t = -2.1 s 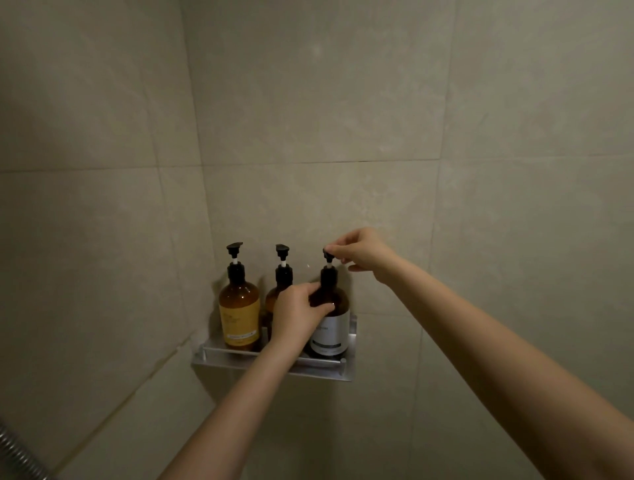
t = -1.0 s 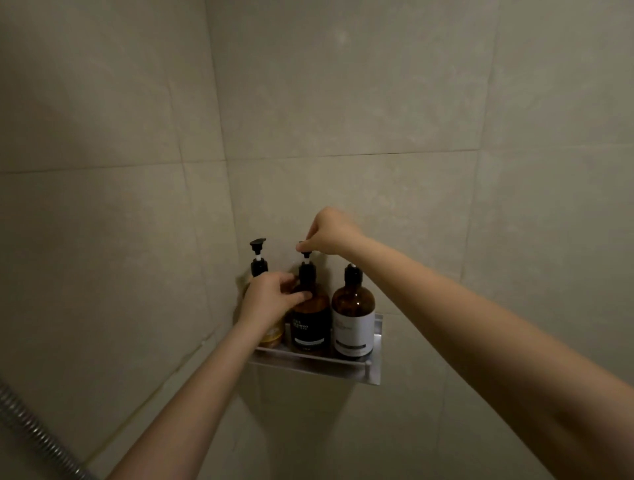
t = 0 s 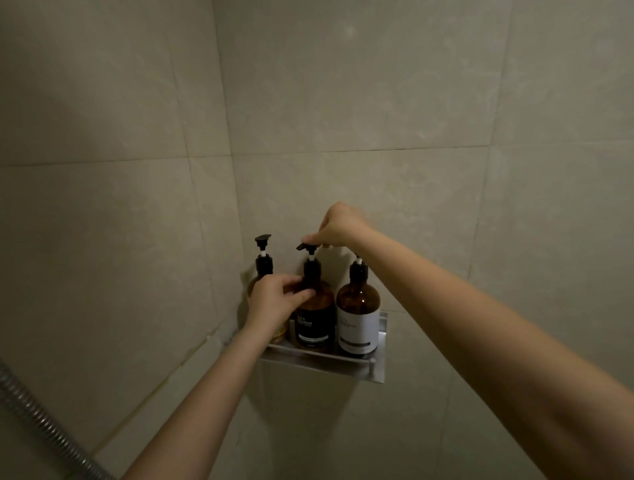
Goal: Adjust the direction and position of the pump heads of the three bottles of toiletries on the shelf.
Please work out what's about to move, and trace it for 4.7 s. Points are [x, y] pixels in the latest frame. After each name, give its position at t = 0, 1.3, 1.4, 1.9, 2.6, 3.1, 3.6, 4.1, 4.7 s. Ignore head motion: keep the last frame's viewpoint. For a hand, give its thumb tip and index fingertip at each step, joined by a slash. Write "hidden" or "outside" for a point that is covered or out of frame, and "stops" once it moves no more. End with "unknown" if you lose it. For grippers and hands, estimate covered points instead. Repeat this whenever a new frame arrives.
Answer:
amber pump bottle with yellow label: [263, 291] [265, 298] [266, 298] [265, 298] [268, 298] [270, 302] [275, 301] stops
left hand: [312, 290]/[302, 274] [264, 294]/[251, 280] [263, 294]/[251, 278] [262, 293]/[249, 276] [270, 287]/[250, 271] [270, 294]/[256, 275] [274, 293]/[260, 273] [273, 286]/[260, 271] [269, 285]/[261, 273]
right hand: [301, 236]/[320, 239] [257, 240]/[263, 233] [258, 238]/[257, 233] [242, 237]/[265, 234] [272, 178]/[277, 181] [374, 325]/[379, 292] [357, 333]/[360, 297] [354, 325]/[361, 294] [356, 325]/[365, 287]

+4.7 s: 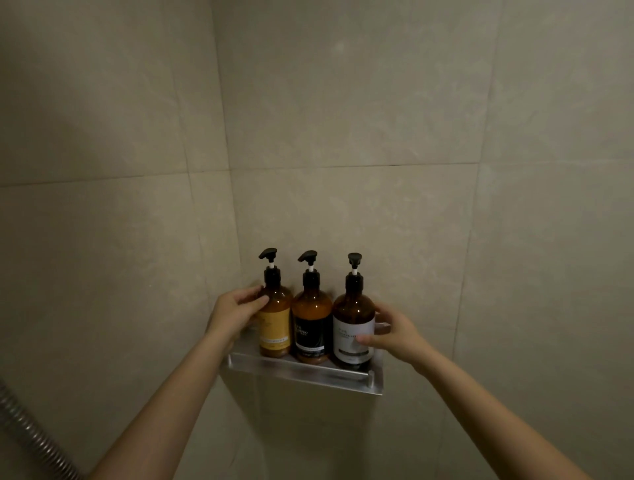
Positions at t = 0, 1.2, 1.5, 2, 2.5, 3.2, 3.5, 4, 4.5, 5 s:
left hand: [267, 299]/[259, 286] [359, 322]/[349, 294] [335, 311]/[323, 289] [318, 313]/[303, 293] [306, 305]/[293, 290] [276, 309]/[262, 289] [277, 308]/[259, 291] [277, 305]/[260, 285] [274, 308]/[258, 286] [261, 299]/[260, 288]
right hand: [354, 338]/[362, 300] [349, 250]/[349, 252] [342, 235]/[347, 240] [294, 250]/[310, 252] [297, 227]/[304, 240] [259, 251]/[263, 252] [267, 215]/[274, 220] [375, 333]/[378, 312] [362, 338]/[368, 298] [362, 337]/[367, 297]

